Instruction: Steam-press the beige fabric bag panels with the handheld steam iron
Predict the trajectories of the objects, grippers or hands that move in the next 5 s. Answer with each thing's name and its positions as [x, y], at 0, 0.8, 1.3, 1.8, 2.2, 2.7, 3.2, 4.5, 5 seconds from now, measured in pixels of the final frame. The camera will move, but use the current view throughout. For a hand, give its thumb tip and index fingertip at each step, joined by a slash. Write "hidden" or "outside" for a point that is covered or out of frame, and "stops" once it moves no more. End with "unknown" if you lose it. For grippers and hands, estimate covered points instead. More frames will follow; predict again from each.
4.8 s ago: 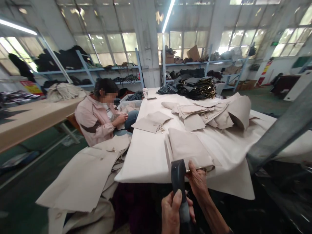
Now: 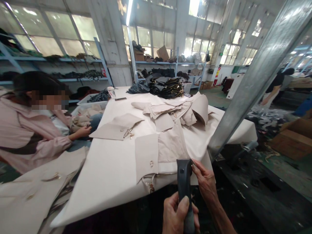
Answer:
black handheld steam iron: [185, 189] [180, 181] [171, 187] [161, 193] [153, 175] [152, 183] [166, 198] [199, 220] [193, 202]
left hand: [187, 194]/[195, 206] [175, 180]/[185, 194] [135, 179]/[139, 170] [140, 183]/[147, 174] [142, 184]/[147, 174] [142, 184]/[146, 174] [140, 183]/[148, 174] [164, 159]/[154, 160] [153, 156]/[152, 164]
right hand: [191, 166]/[189, 160] [183, 202]/[181, 188] unknown

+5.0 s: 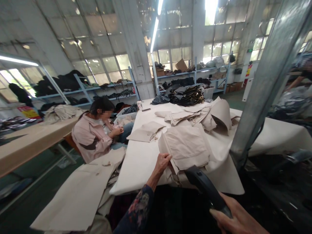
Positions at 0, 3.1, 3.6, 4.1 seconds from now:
black handheld steam iron: [208, 189] [163, 141] [181, 132] [177, 135]
beige bag panel with flap and clasp: [185, 148] [173, 151] [152, 144] [124, 107]
left hand: [174, 154]/[173, 161] [167, 160]/[168, 165] [137, 140]/[136, 146] [130, 105]/[130, 109]
right hand: [209, 209]/[214, 213] [161, 143]/[166, 147] [182, 136]/[185, 144] [176, 137]/[178, 142]

